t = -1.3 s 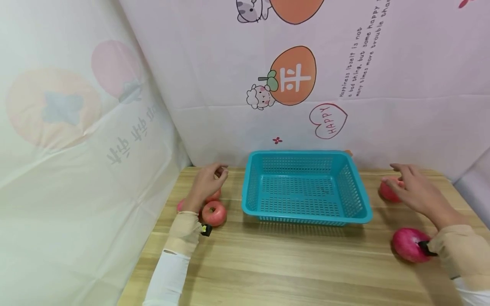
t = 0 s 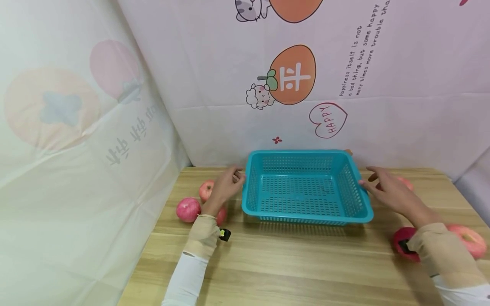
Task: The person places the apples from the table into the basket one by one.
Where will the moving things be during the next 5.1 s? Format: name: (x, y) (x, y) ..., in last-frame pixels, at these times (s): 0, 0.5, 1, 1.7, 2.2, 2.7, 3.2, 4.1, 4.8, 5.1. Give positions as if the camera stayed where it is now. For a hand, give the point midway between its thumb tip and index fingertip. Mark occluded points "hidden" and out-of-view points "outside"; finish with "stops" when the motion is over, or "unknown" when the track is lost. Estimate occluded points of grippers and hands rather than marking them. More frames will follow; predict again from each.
teal plastic basket: (305, 189) (305, 189) (304, 188) (305, 188) (304, 189) (304, 192) (303, 195) (303, 199) stops
left hand: (249, 172) (255, 173) (254, 172) (254, 173) (254, 174) (253, 177) (252, 179) (250, 183) stops
right hand: (367, 175) (361, 176) (360, 178) (360, 178) (360, 179) (360, 183) (360, 186) (360, 191) stops

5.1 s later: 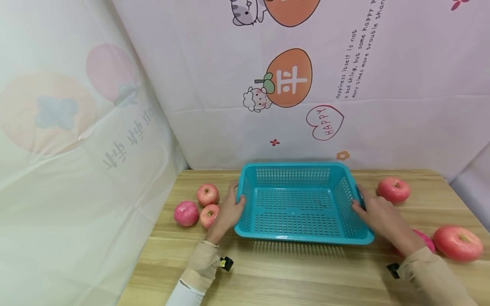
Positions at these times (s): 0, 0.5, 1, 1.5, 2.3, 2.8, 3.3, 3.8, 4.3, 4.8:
right hand: (358, 195) (364, 192) (374, 196) (381, 200) (388, 216) (390, 229) (395, 234) (396, 240) (398, 244) (400, 243)

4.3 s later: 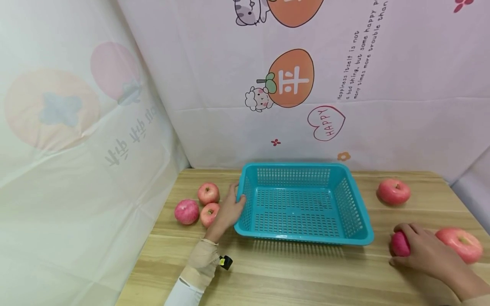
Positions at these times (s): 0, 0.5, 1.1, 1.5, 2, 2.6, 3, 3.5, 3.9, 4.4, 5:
magenta apple: (409, 246) (409, 244) (409, 245) (406, 237) (401, 223) (398, 213) (391, 207) (379, 201) (366, 197) (352, 196) (336, 199)
right hand: (397, 245) (399, 244) (399, 243) (396, 235) (393, 223) (389, 213) (381, 209) (368, 202) (356, 200) (344, 202) (330, 206)

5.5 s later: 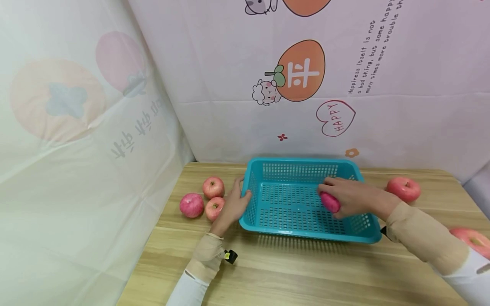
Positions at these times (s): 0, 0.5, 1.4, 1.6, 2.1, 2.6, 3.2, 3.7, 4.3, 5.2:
magenta apple: (335, 200) (327, 202) (315, 204) (312, 205) (308, 209) (305, 211) (301, 215) stops
right hand: (330, 208) (324, 211) (314, 212) (312, 213) (307, 217) (304, 220) (302, 222) (299, 222) (298, 220) (306, 208)

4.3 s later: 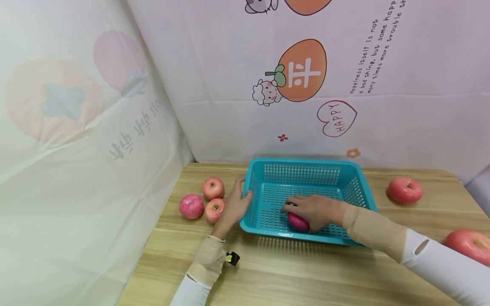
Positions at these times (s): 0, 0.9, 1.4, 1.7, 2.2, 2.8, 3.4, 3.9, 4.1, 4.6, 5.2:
right hand: (299, 221) (307, 209) (324, 192) (337, 182) (357, 175) (376, 175) (392, 178) (400, 181) (401, 182) (401, 186) (401, 189)

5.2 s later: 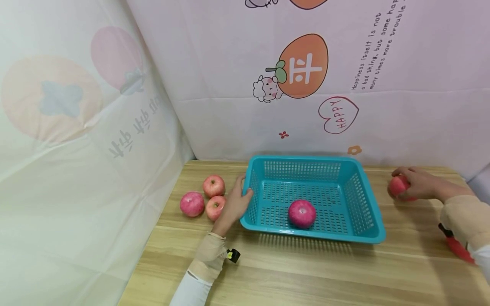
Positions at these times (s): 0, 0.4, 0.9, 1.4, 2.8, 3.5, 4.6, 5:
red apple: (404, 187) (404, 187) (405, 188) (406, 186) (402, 182) (395, 180) (377, 174) (367, 174)
right hand: (403, 186) (404, 186) (404, 187) (405, 185) (396, 183) (389, 180) (369, 177) (361, 175)

